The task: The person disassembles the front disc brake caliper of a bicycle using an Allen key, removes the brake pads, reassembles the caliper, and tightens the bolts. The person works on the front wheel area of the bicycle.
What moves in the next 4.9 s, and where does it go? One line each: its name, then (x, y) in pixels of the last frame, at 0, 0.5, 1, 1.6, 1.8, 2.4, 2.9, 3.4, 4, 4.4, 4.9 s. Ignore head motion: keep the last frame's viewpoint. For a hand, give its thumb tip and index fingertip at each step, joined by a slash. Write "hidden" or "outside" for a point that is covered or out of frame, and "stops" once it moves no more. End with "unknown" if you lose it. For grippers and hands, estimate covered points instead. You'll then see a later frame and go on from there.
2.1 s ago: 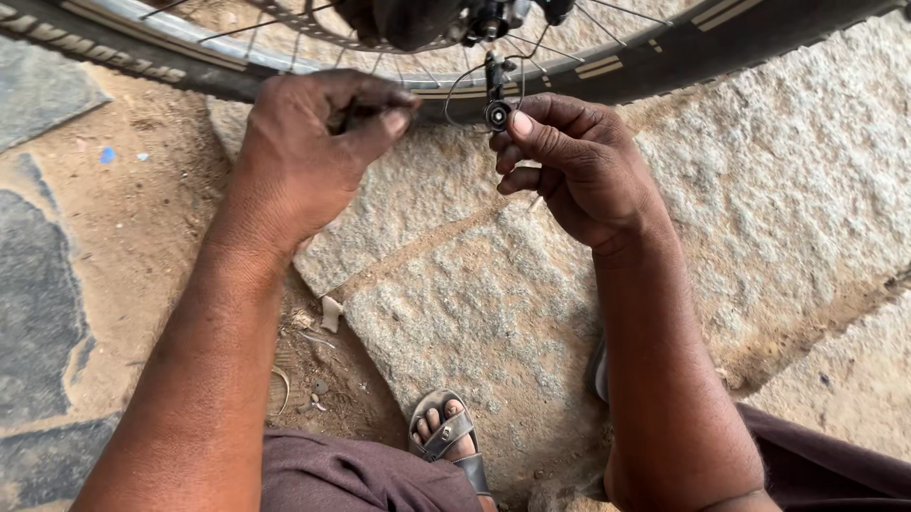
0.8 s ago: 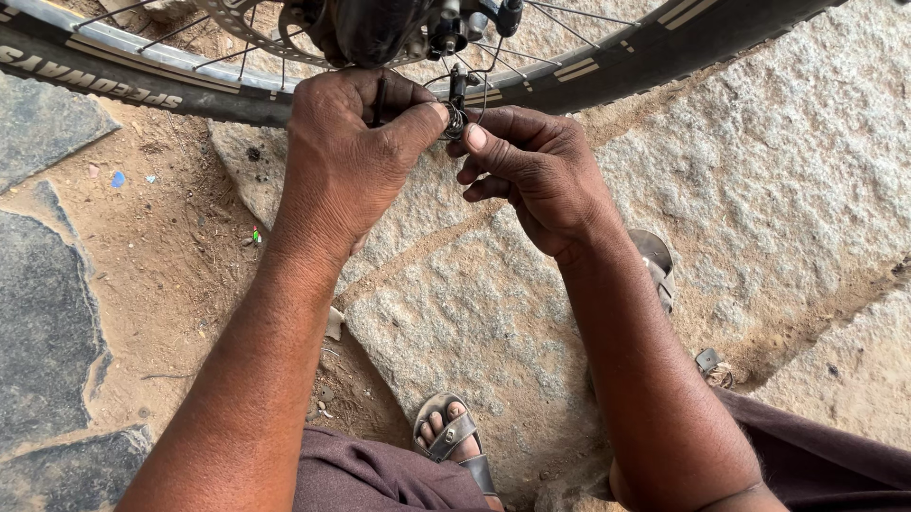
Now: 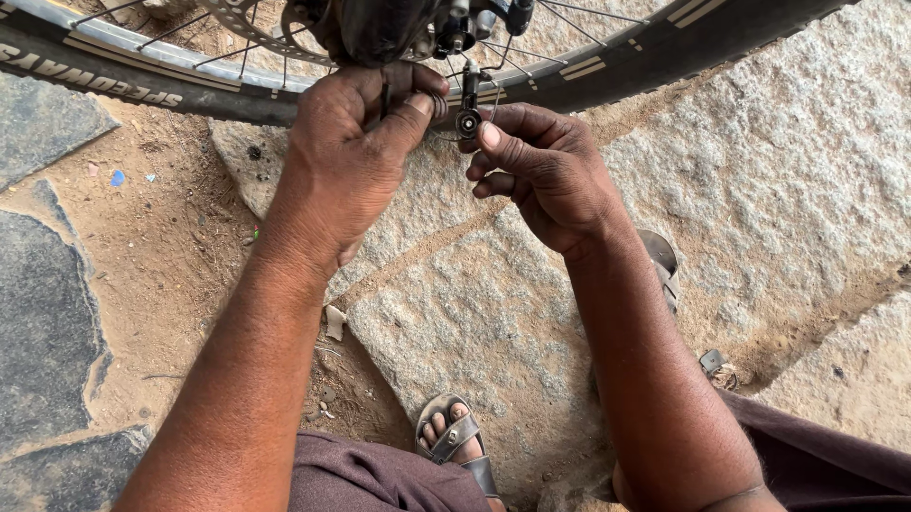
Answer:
black brake caliper lever arm: (468, 105) (456, 113) (450, 110) (475, 74) (474, 73) (483, 54) (465, 96) (459, 92) (438, 120) (429, 157) (417, 170)
small metal coil spring: (434, 104) (440, 131) (440, 129) (453, 84) (451, 87) (464, 66) (443, 101) (451, 109) (417, 140) (405, 182) (399, 191)
thin steel brake cable: (497, 90) (483, 99) (478, 99) (501, 62) (501, 61) (507, 36) (490, 76) (485, 76) (463, 107) (455, 146) (445, 156)
left hand: (427, 106)/(437, 98) (431, 136)/(425, 118) (434, 137)/(418, 126) (463, 102)/(455, 67) (461, 104)/(453, 62) (469, 86)/(471, 43) (452, 122)/(451, 82) (460, 135)/(457, 94) (432, 160)/(422, 124) (415, 200)/(409, 163) (409, 207)/(398, 169)
right hand: (491, 129)/(476, 120) (473, 136)/(462, 132) (473, 135)/(459, 133) (496, 97)/(480, 97) (494, 99)/(479, 95) (507, 74)/(488, 74) (485, 118)/(470, 108) (477, 122)/(463, 107) (452, 151)/(442, 132) (441, 188)/(434, 166) (431, 198)/(427, 181)

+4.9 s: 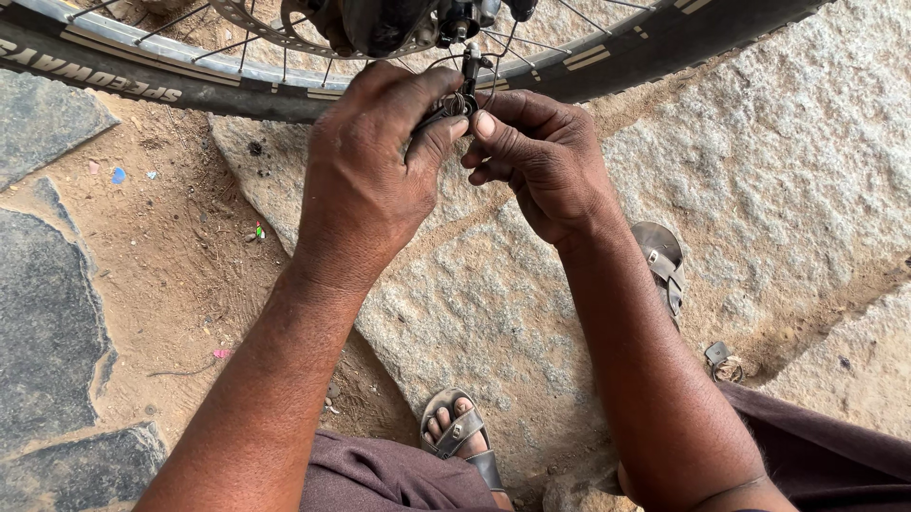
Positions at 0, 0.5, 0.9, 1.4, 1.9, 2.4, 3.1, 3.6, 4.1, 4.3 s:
black brake caliper lever arm: (468, 87) (460, 91) (457, 108) (452, 131) (447, 155) (432, 176) (435, 175) (450, 146) (450, 127) (448, 121)
small metal coil spring: (453, 105) (449, 110) (447, 126) (444, 148) (441, 172) (415, 175) (421, 177) (433, 142) (440, 115) (437, 109)
thin steel brake cable: (495, 74) (489, 77) (488, 93) (480, 116) (476, 134) (468, 133) (477, 134) (492, 109) (496, 96) (493, 85)
left hand: (463, 124)/(452, 80) (455, 136)/(438, 90) (424, 141)/(434, 101) (427, 164)/(429, 121) (440, 191)/(436, 149) (398, 188)/(417, 164) (401, 173)/(402, 157) (417, 148)/(419, 118) (449, 152)/(434, 93) (450, 152)/(428, 93)
right hand: (482, 119)/(473, 107) (473, 124)/(465, 109) (470, 139)/(464, 124) (467, 160)/(456, 138) (481, 174)/(457, 179) (466, 180)/(443, 182) (466, 179)/(450, 165) (477, 160)/(456, 115) (481, 140)/(458, 121) (483, 135)/(458, 117)

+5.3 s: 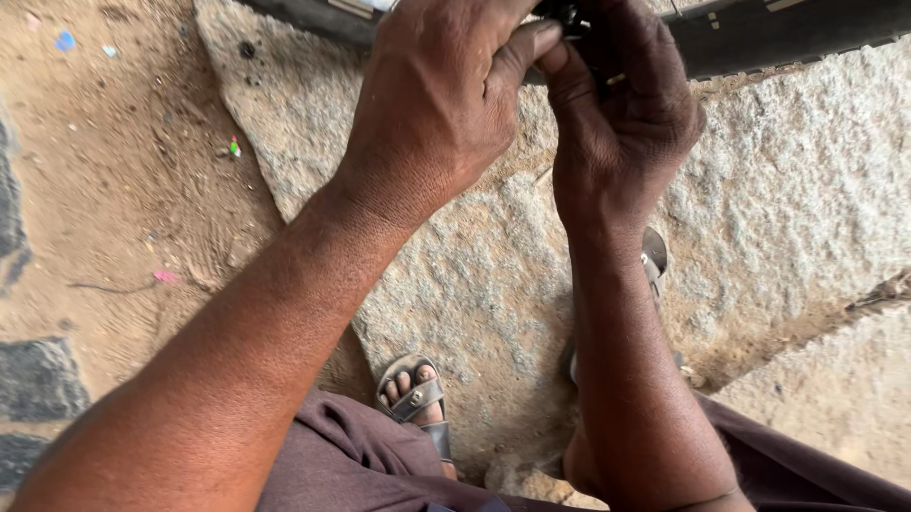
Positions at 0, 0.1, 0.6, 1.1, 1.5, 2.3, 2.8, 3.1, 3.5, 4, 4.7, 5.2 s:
black brake caliper lever arm: (569, 20) (581, 34) (568, 5) outside outside outside (554, 7) (575, 23) (570, 38) stops
thin steel brake cable: hidden hidden (630, 10) hidden hidden outside (603, 12) (595, 51) (585, 61) (613, 50) (615, 49) (607, 57)
left hand: (543, 32)/outside (554, 40)/outside (549, 21)/(547, 1) (553, 12)/outside (550, 7)/outside (513, 50)/outside (549, 17)/outside (564, 38)/outside (574, 46)/outside (578, 58)/outside stops
right hand: (546, 52)/outside (557, 61)/(605, 7) (559, 32)/outside (563, 15)/outside (563, 9)/outside (569, 30)/(583, 12) (558, 38)/(570, 21) (574, 51)/(598, 37) (624, 47)/(580, 43) (583, 53)/(583, 36) stops

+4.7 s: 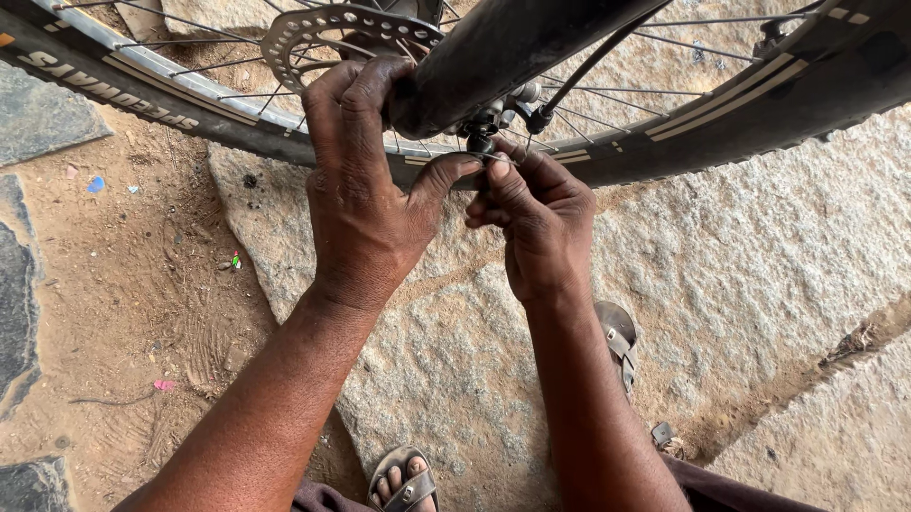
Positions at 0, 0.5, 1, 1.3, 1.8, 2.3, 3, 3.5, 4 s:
black brake caliper lever arm: (480, 144) (474, 143) (474, 126) (475, 124) (483, 104) (492, 80) (512, 82) (512, 79) (518, 72)
thin steel brake cable: (525, 148) (516, 157) (521, 138) (523, 139) (525, 120) (528, 87) (557, 88) (546, 83) (541, 71)
left hand: (485, 163)/(392, 77) (480, 163)/(386, 75) (483, 149)/(386, 49) (477, 149)/(390, 48) (487, 120)/(400, 23) (490, 87)/(414, 1) (504, 76)/(442, 8) (513, 102)/(448, 5) (519, 88)/(450, 2)
right hand: (498, 164)/(491, 146) (493, 159)/(492, 142) (493, 141)/(499, 124) (495, 136)/(501, 122) (504, 114)/(509, 104) (515, 83)/(522, 73) (528, 86)/(533, 77) (535, 85)/(543, 72) (539, 81)/(544, 67)

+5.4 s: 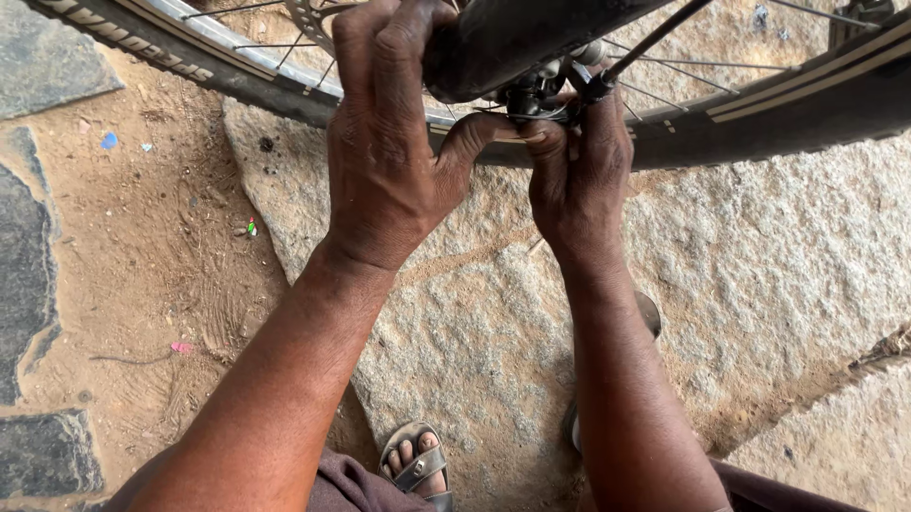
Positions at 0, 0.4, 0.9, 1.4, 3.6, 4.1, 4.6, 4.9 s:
black brake caliper lever arm: (525, 104) (532, 93) (526, 100) (525, 94) hidden hidden hidden (436, 107)
dark metal Allen key: hidden hidden hidden hidden (253, 380) (250, 389) (142, 354) (29, 318)
left hand: (520, 132)/(431, 7) (504, 124)/(422, 0) (503, 112)/outside (482, 129)/(403, 16) (181, 424)/(183, 418) (260, 387)/(251, 389) (195, 381)/(189, 379) (54, 327)/(94, 322)
right hand: (527, 119)/(574, 47) (540, 113)/(570, 96) (539, 120)/(555, 97) (538, 109)/(559, 99) unknown

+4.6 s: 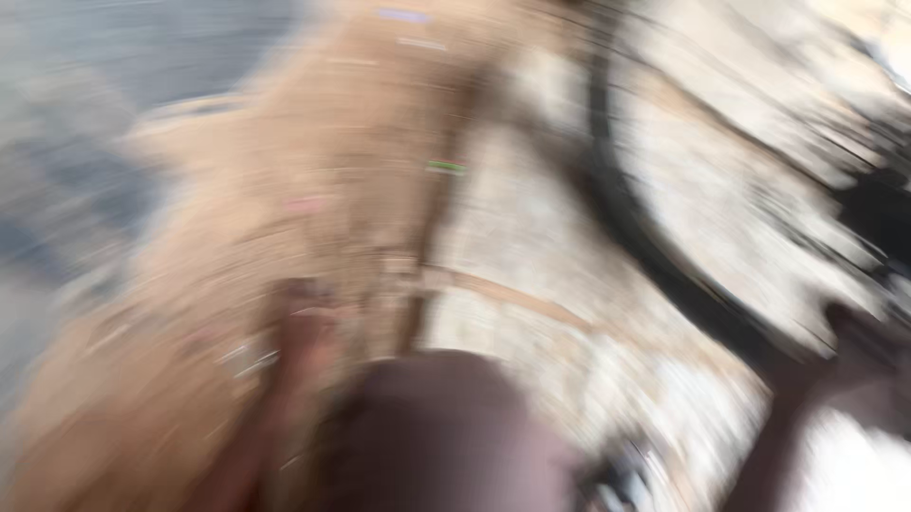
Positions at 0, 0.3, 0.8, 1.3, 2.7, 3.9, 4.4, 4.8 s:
black brake caliper lever arm: hidden (849, 314) (883, 335) (881, 319) (872, 314) (869, 315) (880, 329) (880, 329)
dark metal Allen key: (368, 248) (388, 173) (633, 259) (863, 340) (863, 331) (821, 349) hidden hidden
left hand: (341, 286)/(334, 279) (390, 193)/(397, 206) (785, 354)/(785, 328) (818, 354)/(823, 348) (856, 332)/(847, 284) (862, 329)/(838, 327) (882, 328)/(845, 327) (872, 324)/(839, 321)
right hand: (874, 313)/(882, 314) (833, 330)/(828, 326) (862, 339)/(856, 338) (855, 325)/(854, 328) (852, 320)/(850, 327) (845, 322)/(842, 323) (839, 351)/(812, 331) (798, 369)/(786, 354)

